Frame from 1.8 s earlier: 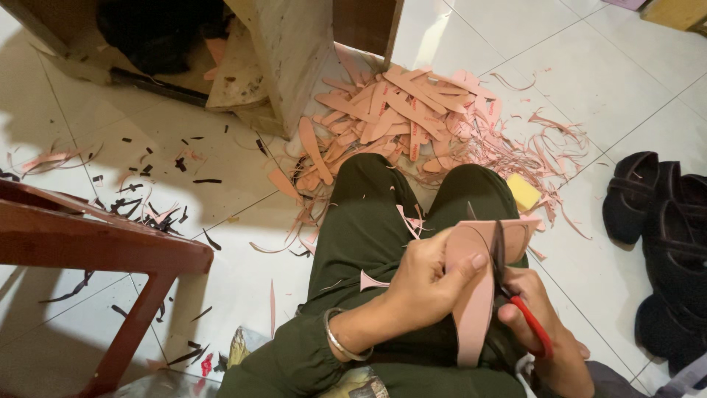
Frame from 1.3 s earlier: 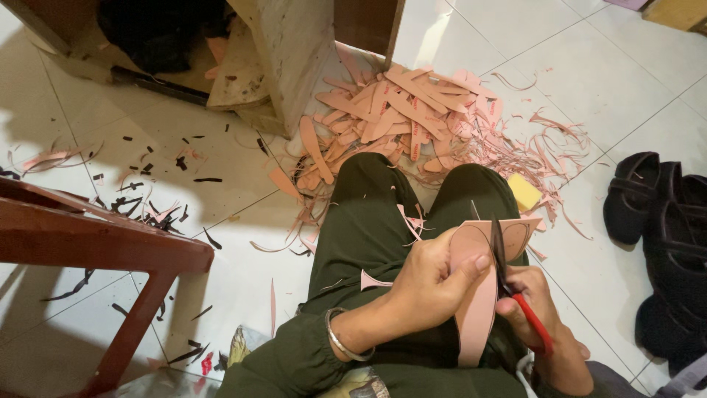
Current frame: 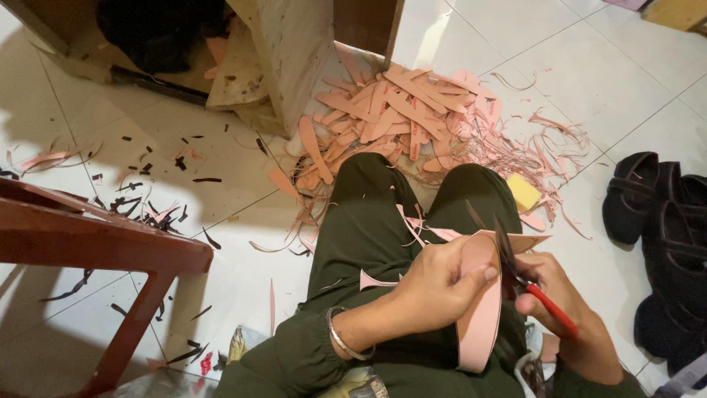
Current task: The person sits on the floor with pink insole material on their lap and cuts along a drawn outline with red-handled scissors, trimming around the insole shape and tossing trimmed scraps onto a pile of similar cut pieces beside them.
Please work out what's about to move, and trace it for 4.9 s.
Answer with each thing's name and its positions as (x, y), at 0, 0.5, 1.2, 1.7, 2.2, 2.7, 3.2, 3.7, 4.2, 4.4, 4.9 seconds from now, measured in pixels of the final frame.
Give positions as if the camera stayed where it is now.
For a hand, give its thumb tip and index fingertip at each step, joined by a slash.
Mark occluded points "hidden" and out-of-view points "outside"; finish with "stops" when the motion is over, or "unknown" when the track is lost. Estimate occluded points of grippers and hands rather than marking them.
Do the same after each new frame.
red-handled scissors: (520, 282) (520, 279) (536, 274) (539, 272) (555, 276) (553, 276) (553, 275) (550, 274) (545, 247) (527, 263) (484, 269)
pink insole piece with rounded toe: (481, 301) (481, 301) (482, 308) (476, 311) (472, 315) (471, 315) (472, 314) (469, 312) (460, 248) (445, 227) (432, 222)
left hand: (493, 270)/(488, 255) (491, 270)/(488, 250) (499, 279)/(492, 269) (493, 284)/(471, 273) (494, 296)/(460, 284) (500, 297)/(456, 287) (495, 295)/(453, 288) (490, 293)/(455, 284) (449, 207)/(459, 209) (420, 200)/(431, 190) (444, 233)/(437, 190)
right hand: (523, 306)/(495, 286) (530, 302)/(507, 293) (556, 306)/(527, 287) (561, 302)/(534, 294) (578, 312)/(541, 296) (590, 305)/(540, 300) (596, 310)/(536, 302) (570, 298)/(540, 297) (547, 274)/(516, 253) (502, 275)/(492, 264) (462, 278)/(454, 285)

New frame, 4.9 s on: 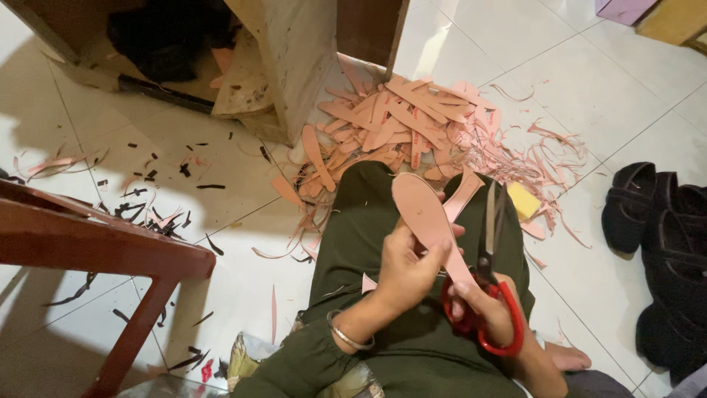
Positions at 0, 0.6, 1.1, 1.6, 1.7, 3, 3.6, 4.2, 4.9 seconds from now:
red-handled scissors: (485, 276) (487, 280) (522, 273) (537, 288) (544, 292) (475, 302) (474, 301) (482, 298) (498, 299)
pink insole piece with rounded toe: (433, 229) (417, 209) (465, 193) (524, 179) (544, 182) (414, 169) (411, 171) (417, 179) (418, 224)
left hand: (445, 240)/(438, 198) (439, 245)/(437, 223) (466, 355)/(483, 312) outside (518, 347)/(520, 316) (458, 259)/(446, 246) (459, 259)/(447, 248) (463, 262)/(451, 246) (424, 234)/(416, 214)
right hand: (464, 285)/(455, 292) (464, 287)/(454, 294) (488, 279)/(478, 274) (496, 288)/(491, 278) (494, 292)/(488, 283) (461, 318)/(453, 305) (474, 317)/(454, 311) (476, 310)/(462, 311) (472, 319)/(466, 294)

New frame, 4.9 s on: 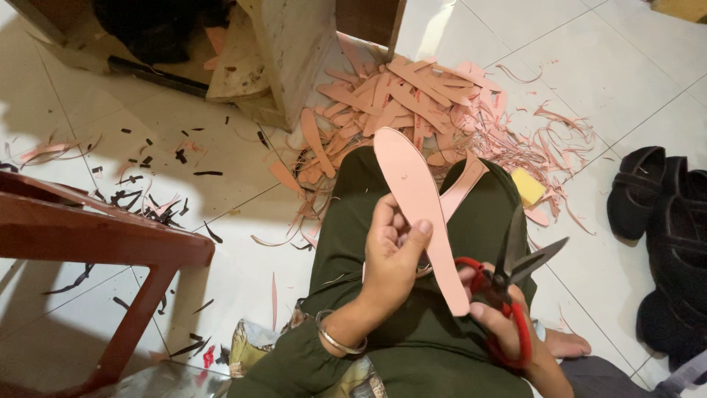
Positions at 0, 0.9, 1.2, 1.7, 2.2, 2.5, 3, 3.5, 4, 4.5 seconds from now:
red-handled scissors: (499, 287) (484, 300) (483, 298) (488, 300) (487, 300) (485, 295) (488, 292) (494, 296) (485, 296) (487, 298)
pink insole piece with rounded toe: (420, 212) (439, 233) (438, 232) (443, 239) (443, 241) (441, 239) (453, 251) (460, 258) (451, 256) (460, 273)
left hand: (425, 223)/(418, 202) (448, 243)/(429, 216) (445, 241)/(427, 213) (450, 247)/(430, 219) (449, 248)/(429, 221) (447, 248)/(425, 213) (458, 259)/(440, 223) (464, 264)/(447, 219) (455, 241)/(451, 229) (463, 252)/(462, 246)
right hand: (473, 307)/(467, 282) (459, 306)/(455, 300) (459, 302)/(459, 307) (456, 313)/(447, 303) (459, 300)/(452, 303) (457, 303)/(446, 282) (462, 292)/(459, 302) (464, 290)/(456, 289) (458, 298)/(454, 301) (459, 297)/(459, 303)

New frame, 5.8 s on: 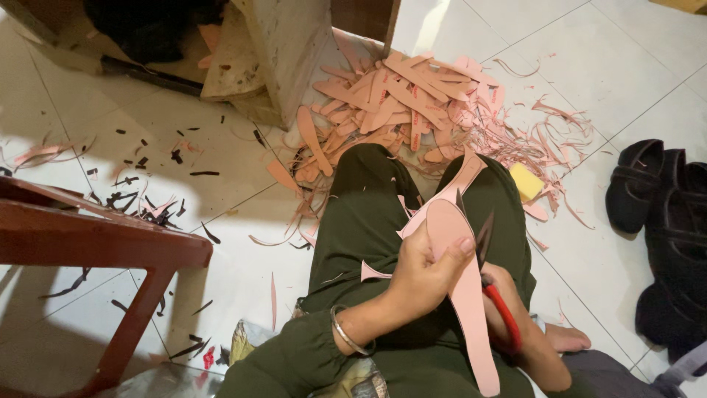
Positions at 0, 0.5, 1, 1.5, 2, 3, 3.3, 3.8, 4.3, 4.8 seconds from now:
red-handled scissors: (486, 281) (488, 279) (491, 267) (490, 260) (494, 256) (498, 248) (511, 217) (482, 245) (484, 261) (484, 263)
pink insole piece with rounded toe: (466, 287) (466, 288) (467, 292) (465, 291) (466, 294) (472, 293) (453, 227) (410, 232) (393, 241) (391, 244)
left hand: (467, 239)/(464, 233) (466, 243)/(466, 242) (471, 248)/(467, 247) (459, 225)/(456, 228) (464, 231)/(458, 235) (472, 246)/(471, 240) (457, 239)/(468, 230) (456, 256)/(461, 231) (453, 239)/(466, 243) (452, 240)/(463, 243)
right hand: (461, 285)/(458, 291) (466, 287)/(463, 293) (474, 282)/(469, 281) (473, 279)/(463, 274) (480, 277)/(481, 278) (488, 262)/(492, 268) (492, 234)/(483, 234) (462, 256)/(451, 252) (463, 270)/(459, 264) (469, 273)/(454, 262)

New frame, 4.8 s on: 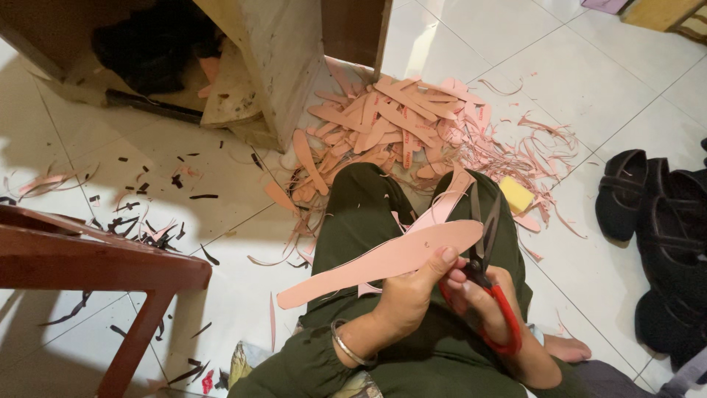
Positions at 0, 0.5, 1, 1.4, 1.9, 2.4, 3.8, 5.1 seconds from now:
red-handled scissors: (479, 274) (471, 281) (474, 284) (480, 290) (486, 291) (483, 290) (509, 270) (554, 267)
pink insole piece with rounded toe: (387, 259) (370, 243) (369, 241) (369, 232) (376, 225) (382, 216) (422, 234) hidden
left hand: (446, 253)/(457, 255) (439, 242)/(444, 244) (452, 253)/(459, 253) (454, 255)/(459, 258) (462, 265)/(464, 271) (452, 254)/(452, 261) (440, 237)/(448, 236) (433, 231)/(422, 220)
right hand: (465, 284)/(450, 275) (455, 294)/(455, 303) (460, 301)/(453, 293) (468, 307)/(460, 307) (474, 312)/(458, 304) (473, 308)/(478, 314) (483, 284)/(477, 283) (538, 270)/(524, 265)

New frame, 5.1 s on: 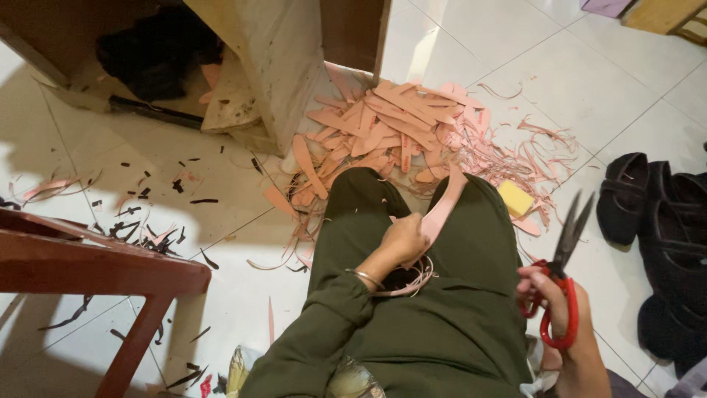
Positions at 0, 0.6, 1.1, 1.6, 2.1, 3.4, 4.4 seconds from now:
red-handled scissors: (555, 272) (490, 301) (482, 290) (473, 302) (480, 302) (482, 311) (483, 309)
pink insole piece with flared end: (441, 210) (417, 205) (372, 220) (362, 246) (363, 269) (369, 228) (408, 204)
left hand: (433, 235)/(421, 224) (442, 243)/(425, 215) (439, 252)/(436, 222) (448, 267)/(448, 263) (457, 276)/(455, 278) (456, 291)/(459, 279) (452, 270)/(445, 246)
right hand: (538, 275)/(525, 269) (468, 312)/(460, 301) (464, 310)/(456, 284) (458, 323)/(453, 306) (464, 313)/(459, 312) (471, 329)/(462, 327) (464, 317)/(454, 319)

